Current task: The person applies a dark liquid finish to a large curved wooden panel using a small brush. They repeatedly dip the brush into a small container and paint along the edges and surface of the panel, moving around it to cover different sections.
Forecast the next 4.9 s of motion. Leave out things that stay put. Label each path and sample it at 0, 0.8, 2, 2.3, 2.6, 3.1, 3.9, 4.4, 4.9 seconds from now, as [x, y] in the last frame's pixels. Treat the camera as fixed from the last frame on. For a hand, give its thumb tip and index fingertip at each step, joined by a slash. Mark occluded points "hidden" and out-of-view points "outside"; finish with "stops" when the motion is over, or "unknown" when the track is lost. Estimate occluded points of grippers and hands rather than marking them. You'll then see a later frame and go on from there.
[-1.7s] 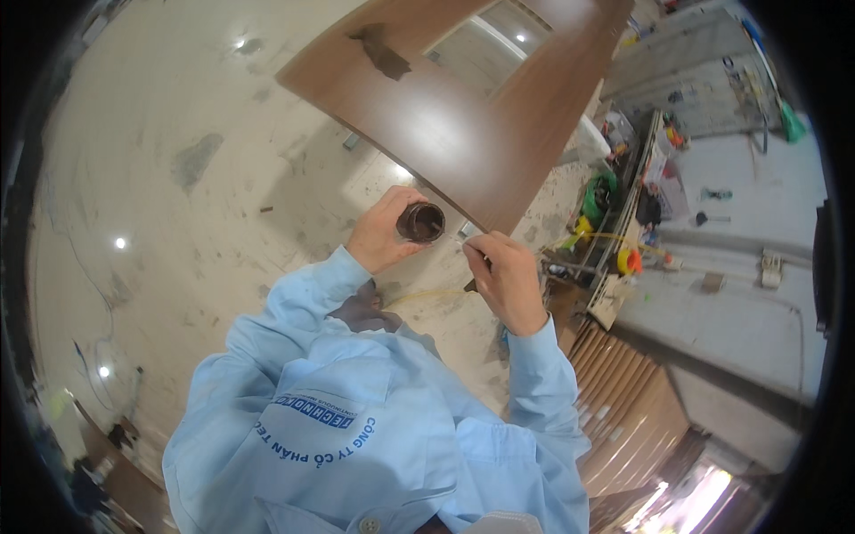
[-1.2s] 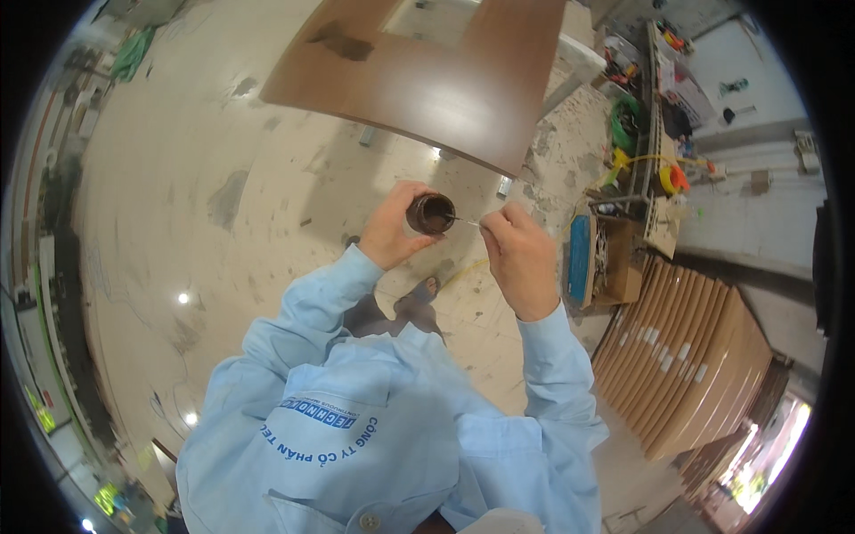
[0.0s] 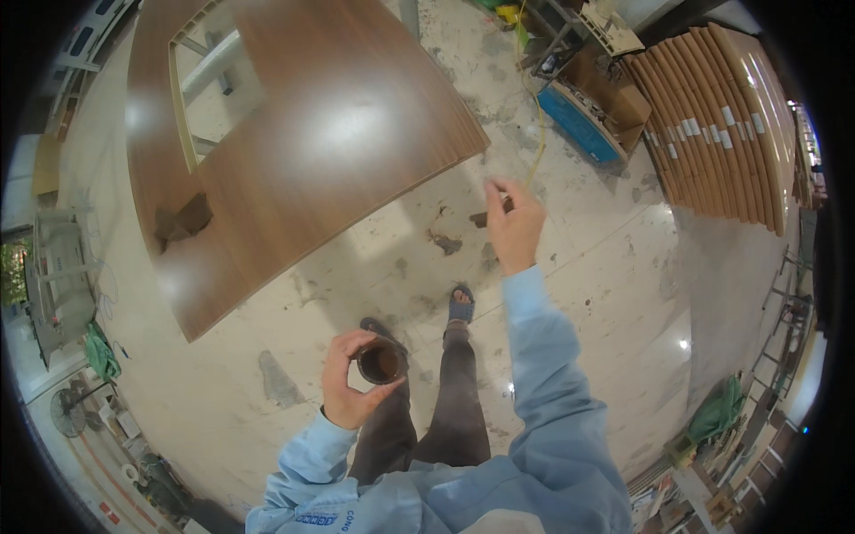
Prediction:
small jar of dark brown finish: [381, 360] [391, 369] [367, 381] [352, 387] [336, 393] [327, 393] [352, 377] [361, 375] [348, 385]
small thin paintbrush: [486, 175] [459, 186] [347, 256] [375, 243] [336, 262] [370, 236] [506, 156] [549, 145] [465, 85]
small brown rag: [482, 218] [454, 230] [361, 293] [385, 279] [348, 306] [379, 290] [494, 220] [522, 205] [464, 125]
left hand: [400, 381]/[370, 339] [414, 385]/[382, 342] [391, 395]/[353, 358] [376, 400]/[336, 366] [360, 404]/[318, 373] [352, 404]/[311, 373] [379, 392]/[342, 355] [388, 389]/[351, 351] [377, 398]/[338, 361]
right hand: [488, 190]/[490, 184] [447, 205]/[447, 196] [357, 258]/[357, 252] [373, 256]/[372, 251] [337, 275]/[336, 268] [370, 253]/[371, 246] [502, 176]/[503, 169] [540, 156]/[541, 155] [467, 99]/[469, 97]

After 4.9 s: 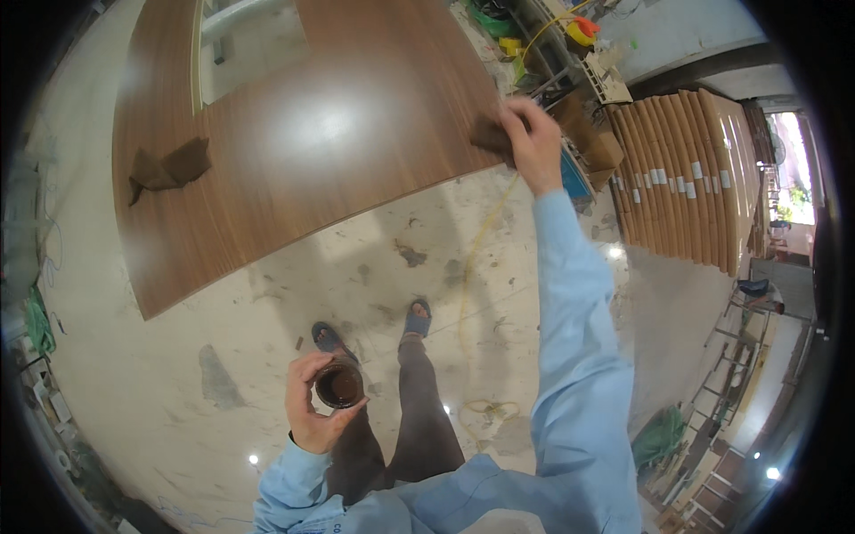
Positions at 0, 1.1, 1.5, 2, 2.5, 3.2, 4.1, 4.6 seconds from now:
small jar of dark brown finish: [338, 386] [272, 420] [271, 407] [296, 404] [317, 395] [231, 388] [195, 366] [206, 362]
small thin paintbrush: [502, 100] [166, 348] [399, 219] [468, 197] [525, 178] [245, 291] [191, 376] [211, 373]
small brown rag: [492, 136] [194, 360] [392, 263] [440, 246] [507, 218] [255, 326] [238, 377] [231, 405]
left hand: [369, 402]/[329, 358] [296, 433]/[262, 401] [297, 425]/[262, 385] [321, 422]/[287, 379] [341, 413]/[310, 370] [251, 402]/[218, 369] [207, 382]/[183, 350] [220, 379]/[195, 347]
right hand: [503, 113]/[501, 112] [194, 353]/[185, 346] [407, 234]/[411, 229] [455, 209]/[456, 205] [523, 186]/[522, 185] [252, 303]/[252, 296] [200, 382]/[196, 381] [219, 384]/[220, 381]

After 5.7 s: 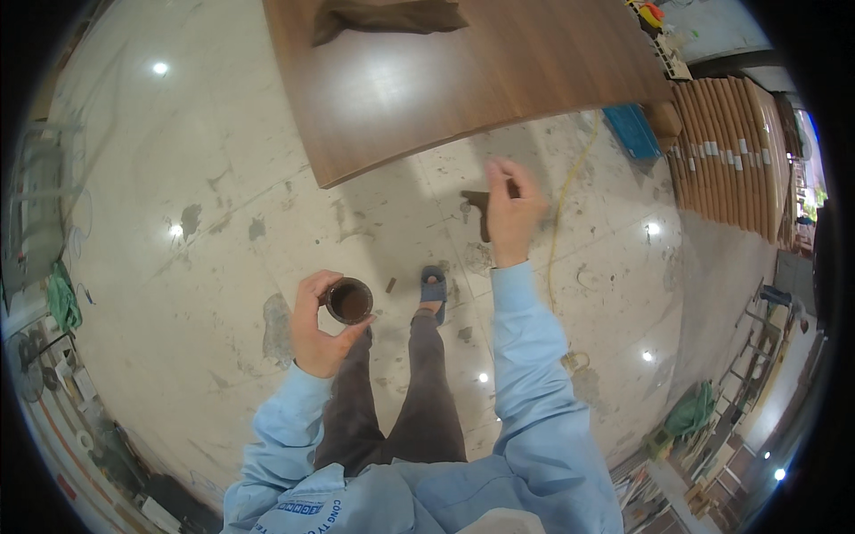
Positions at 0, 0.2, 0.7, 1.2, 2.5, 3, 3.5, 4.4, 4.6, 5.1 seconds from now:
small jar of dark brown finish: [349, 300] [352, 305] [342, 312] hidden [330, 318] [330, 319] [338, 316] [323, 325] [295, 334] [282, 339]
small thin paintbrush: [489, 154] [445, 165] [421, 174] [447, 170] [383, 187] [462, 165] [528, 141] [482, 45] [302, 153] [364, 214]
small brown rag: [480, 206] [448, 209] [422, 223] [444, 213] [390, 237] [452, 222] [513, 189] [484, 94] [392, 158] [378, 252]
right hand: [492, 169]/[494, 164] [454, 178]/[453, 171] [431, 186]/[430, 179] [447, 183]/[447, 176] [393, 206]/[391, 198] [466, 176]/[463, 171] [528, 156]/[527, 150] [488, 63]/[487, 59] [307, 168]/[302, 154] [378, 223]/[374, 214]

